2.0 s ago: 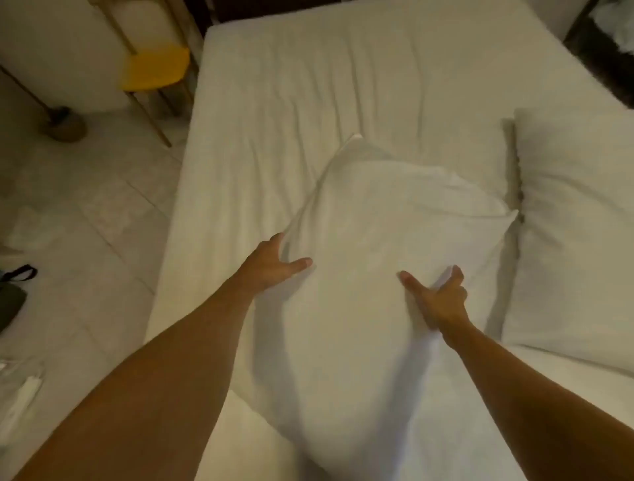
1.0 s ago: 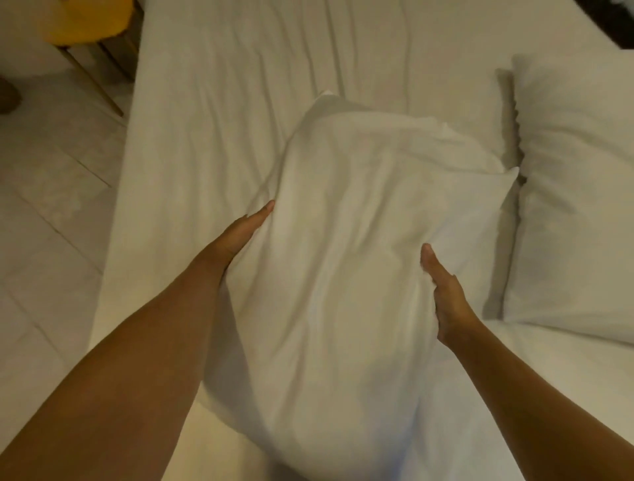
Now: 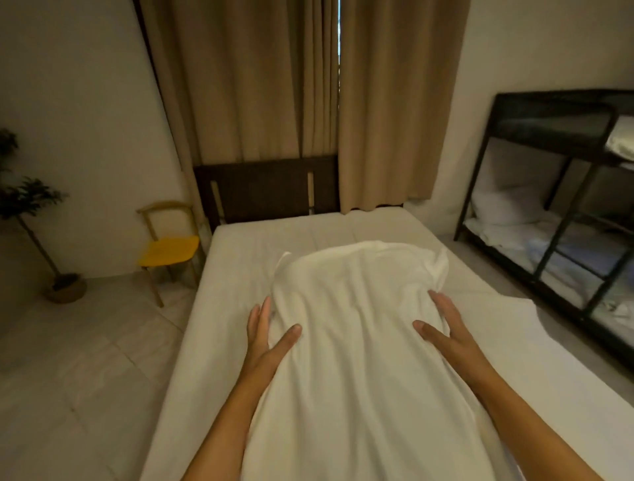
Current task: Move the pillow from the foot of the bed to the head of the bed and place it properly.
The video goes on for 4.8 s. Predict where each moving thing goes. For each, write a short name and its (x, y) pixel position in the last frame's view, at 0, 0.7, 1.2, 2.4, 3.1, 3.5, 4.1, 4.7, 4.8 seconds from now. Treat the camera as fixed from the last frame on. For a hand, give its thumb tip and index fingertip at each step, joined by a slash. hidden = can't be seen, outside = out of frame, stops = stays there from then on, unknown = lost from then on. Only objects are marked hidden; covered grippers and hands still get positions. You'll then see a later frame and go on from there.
white pillow with loose pillowcase: (362, 362) outside outside outside outside outside (586, 133) (499, 123) (488, 123)
left hand: (301, 326)/(273, 296) outside outside outside outside outside (581, 117)/(561, 105) (492, 113)/(480, 104) (482, 114)/(470, 106)
right hand: (417, 322)/(429, 286) outside unknown

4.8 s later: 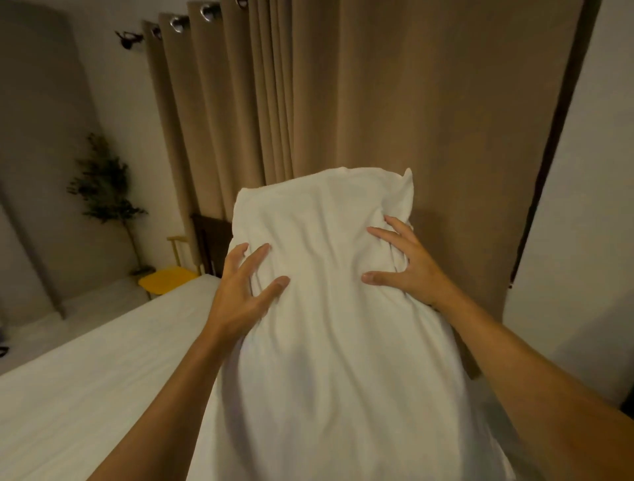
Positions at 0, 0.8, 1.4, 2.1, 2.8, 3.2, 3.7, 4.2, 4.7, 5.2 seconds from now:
white pillow with loose pillowcase: (329, 307) (321, 235) (299, 236) (267, 219) (204, 228) (213, 263) (215, 270) (217, 281) (217, 286) (218, 286)
left hand: (283, 276)/(267, 244) (284, 224)/(261, 211) (267, 237)/(241, 228) (232, 215)/(205, 206) (185, 230)/(166, 227) (198, 266)/(183, 266) (201, 272)/(189, 273) (197, 284)/(184, 285) (193, 286)/(182, 296) (198, 300)/(184, 307)
right hand: (365, 279)/(366, 232) (330, 221)/(320, 198) (298, 227)/(283, 209) (266, 205)/(249, 188) (205, 223)/(195, 214) (216, 261)/(209, 253) (219, 267)/(212, 260) (220, 272)/(218, 267) (222, 273)/(224, 273) (232, 277)/(234, 276)

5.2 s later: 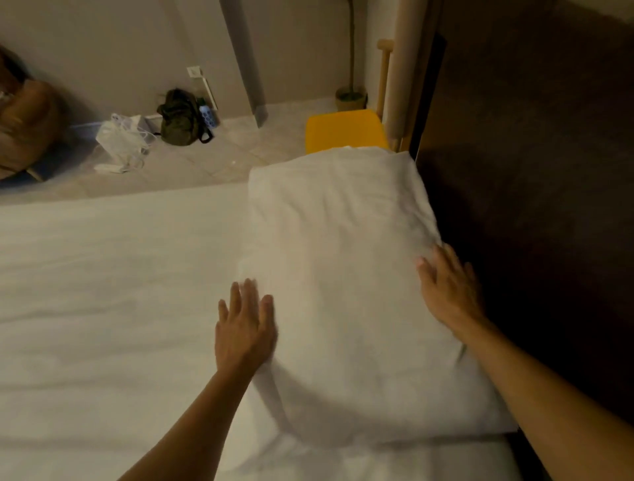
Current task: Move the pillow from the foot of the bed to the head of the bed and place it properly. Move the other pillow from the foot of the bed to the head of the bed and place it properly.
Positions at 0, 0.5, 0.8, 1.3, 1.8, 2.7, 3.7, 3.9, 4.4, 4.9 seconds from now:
left hand: (265, 296)/(246, 278) (265, 307)/(243, 287) (330, 254)/(326, 228) (297, 243)/(290, 230) (282, 294)/(267, 271) unknown
right hand: (421, 260)/(435, 248) (427, 282)/(443, 262) (373, 243)/(375, 222) (390, 231)/(400, 216) (427, 283)/(442, 263) unknown

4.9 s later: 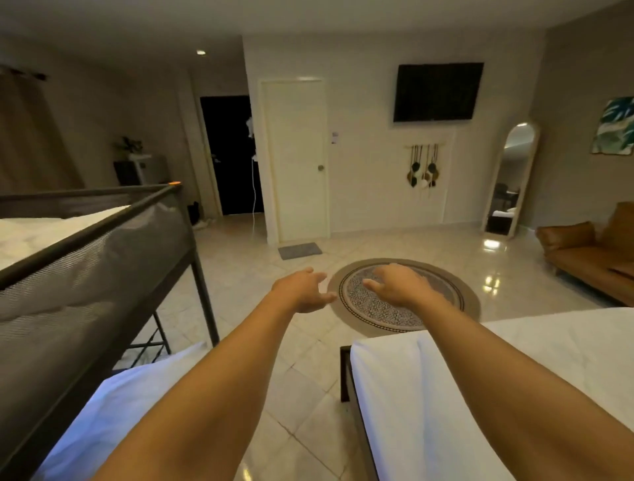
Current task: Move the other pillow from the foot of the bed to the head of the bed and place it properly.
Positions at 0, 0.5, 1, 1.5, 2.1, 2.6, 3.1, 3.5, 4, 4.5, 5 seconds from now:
smooth white pillow: (466, 426) (466, 426) (466, 426) (466, 426) (466, 426) (466, 426) (466, 426) (466, 426) (480, 425) (467, 413) (474, 424)
left hand: (338, 294)/(324, 270) (295, 242)/(285, 230) (302, 216)/(300, 208) (326, 197)/(327, 190) (381, 196)/(390, 191) (433, 221)/(451, 220) (468, 252)/(491, 258) (484, 288)/(509, 300) (509, 358)/(540, 379) (497, 347)/(522, 373) (514, 366)/(519, 381)
right hand: (361, 281)/(375, 277) (313, 238)/(323, 236) (318, 213)/(329, 215) (341, 198)/(351, 201) (401, 202)/(414, 206) (450, 240)/(461, 253) (456, 275)/(459, 293) (451, 307)/(444, 325) (460, 361)/(446, 384) (456, 359)/(442, 380) (453, 368)/(443, 389)

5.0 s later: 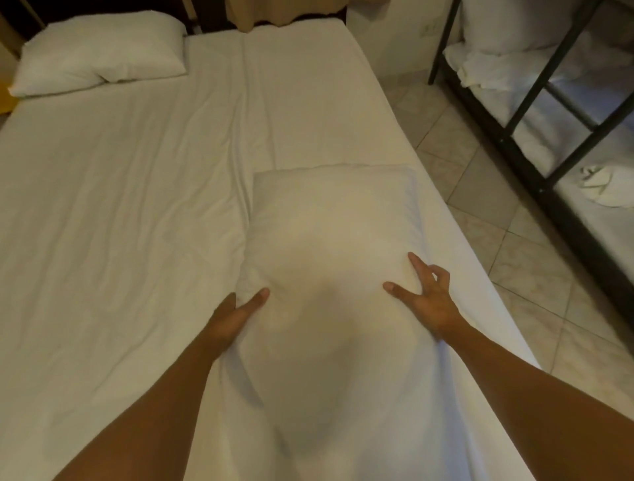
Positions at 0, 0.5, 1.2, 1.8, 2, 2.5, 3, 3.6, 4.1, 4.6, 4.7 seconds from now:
smooth white pillow: (334, 298) (340, 288) outside hidden hidden hidden outside outside outside outside outside
left hand: (269, 288)/(262, 292) (296, 248)/(267, 213) unknown
right hand: (389, 284)/(411, 256) (389, 261)/(413, 224) unknown

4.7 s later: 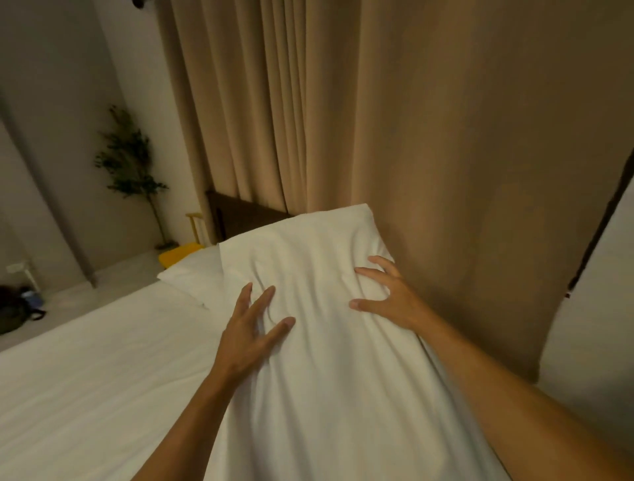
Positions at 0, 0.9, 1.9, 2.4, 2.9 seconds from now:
smooth white pillow: (327, 327) (311, 256) (311, 285) (314, 290) (314, 290)
left hand: (289, 318)/(271, 284) (298, 286)/(276, 285) (302, 310)/(285, 308) (296, 306)/(286, 302) (299, 333)/(284, 333)
right hand: (350, 305)/(353, 270) (313, 277)/(305, 267) (315, 298)/(309, 290) (303, 300)/(298, 295) (334, 298)/(333, 295)

